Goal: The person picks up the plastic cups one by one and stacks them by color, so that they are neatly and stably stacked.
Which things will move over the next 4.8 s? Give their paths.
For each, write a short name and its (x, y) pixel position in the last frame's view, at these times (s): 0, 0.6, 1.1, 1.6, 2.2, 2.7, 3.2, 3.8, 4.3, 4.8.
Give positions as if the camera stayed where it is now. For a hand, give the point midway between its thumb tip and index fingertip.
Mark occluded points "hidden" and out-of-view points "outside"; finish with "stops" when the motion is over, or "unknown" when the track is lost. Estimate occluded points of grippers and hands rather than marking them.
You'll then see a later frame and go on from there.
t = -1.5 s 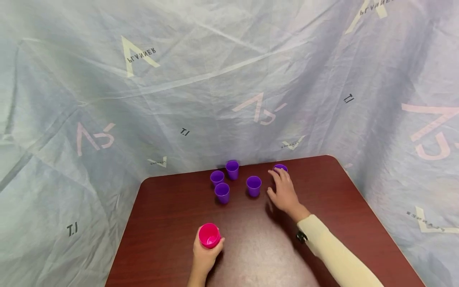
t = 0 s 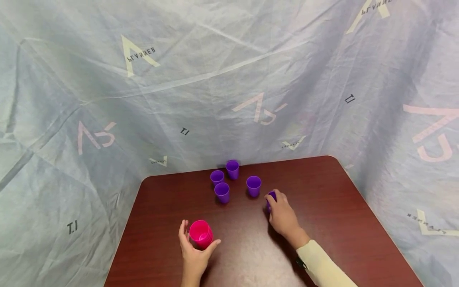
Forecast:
purple plastic cup: (271, 199) (268, 206) (260, 224) (250, 231) (244, 236) (243, 238) (242, 237) (242, 238) (241, 240) (241, 242)
purple plastic cup: (253, 187) (253, 187) (253, 187) (253, 187) (253, 187) (253, 187) (251, 185) (253, 201) (247, 220) (246, 223)
left hand: (201, 231) (212, 232) (237, 234) (250, 238) (245, 233) (249, 237) (249, 233) (248, 236) stops
right hand: (269, 202) (266, 210) (259, 219) (245, 229) (244, 226) (250, 189) (249, 187) (255, 192) (248, 206) (245, 211)

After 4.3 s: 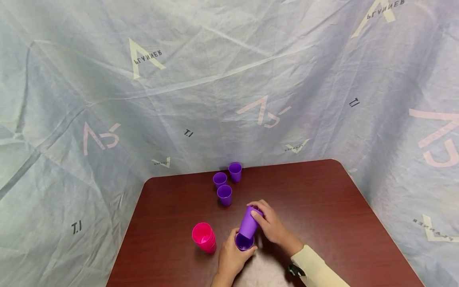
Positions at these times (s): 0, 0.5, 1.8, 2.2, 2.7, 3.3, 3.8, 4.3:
purple plastic cup: (250, 222) (249, 226) (244, 238) stops
right hand: (251, 209) (248, 214) (238, 242) (238, 243) (236, 230) (238, 217) (233, 208) (225, 204)

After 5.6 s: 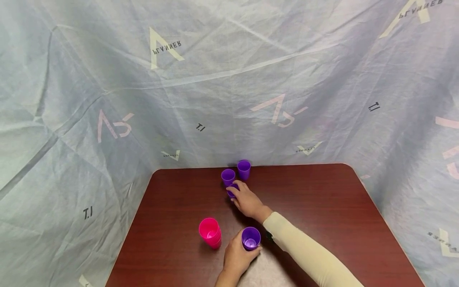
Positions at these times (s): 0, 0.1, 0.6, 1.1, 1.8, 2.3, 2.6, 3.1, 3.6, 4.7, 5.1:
purple plastic cup: (232, 191) (233, 191) (234, 193) (237, 195) (241, 197) (246, 202) (248, 206) (252, 217) (252, 222) (250, 234) (250, 238)
right hand: (230, 194) (230, 194) (231, 191) (235, 184) (241, 184) (247, 188) (248, 191) (248, 203) (245, 214) (244, 235) (243, 239)

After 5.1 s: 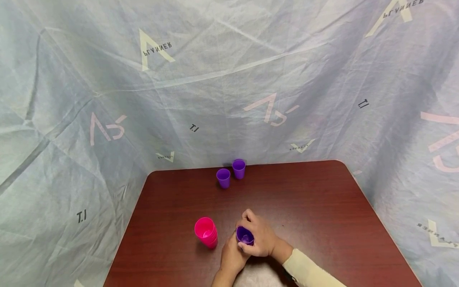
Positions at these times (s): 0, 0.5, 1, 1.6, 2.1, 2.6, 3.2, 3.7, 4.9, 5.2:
right hand: (239, 237) (238, 237) (237, 230) (235, 214) (234, 204) (227, 194) (223, 191) (219, 184) (222, 180) (225, 182)

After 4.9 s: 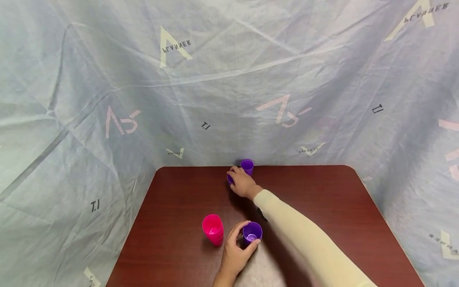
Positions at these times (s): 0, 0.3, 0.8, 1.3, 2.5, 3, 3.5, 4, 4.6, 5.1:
purple plastic cup: (231, 178) (235, 182) (237, 183) (239, 188) (251, 211) (257, 219) (255, 226) (254, 229) (252, 230) (253, 234)
right hand: (230, 178) (233, 181) (236, 181) (241, 182) (255, 200) (256, 212) (249, 229) (246, 234) (247, 236) (248, 223)

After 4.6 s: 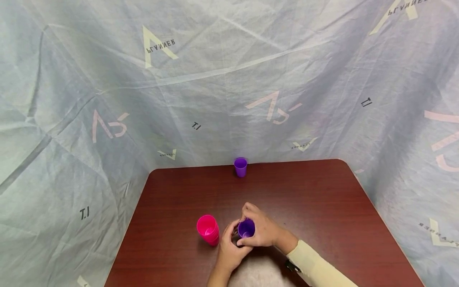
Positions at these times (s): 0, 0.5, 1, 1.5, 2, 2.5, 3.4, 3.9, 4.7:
purple plastic cup: (240, 167) (240, 167) (240, 167) (240, 167) (240, 167) (238, 167) (240, 167) (243, 178) (249, 186)
right hand: (241, 235) (242, 222) (242, 209) (241, 191) (237, 178) (236, 170) (238, 172) (241, 177) (250, 178)

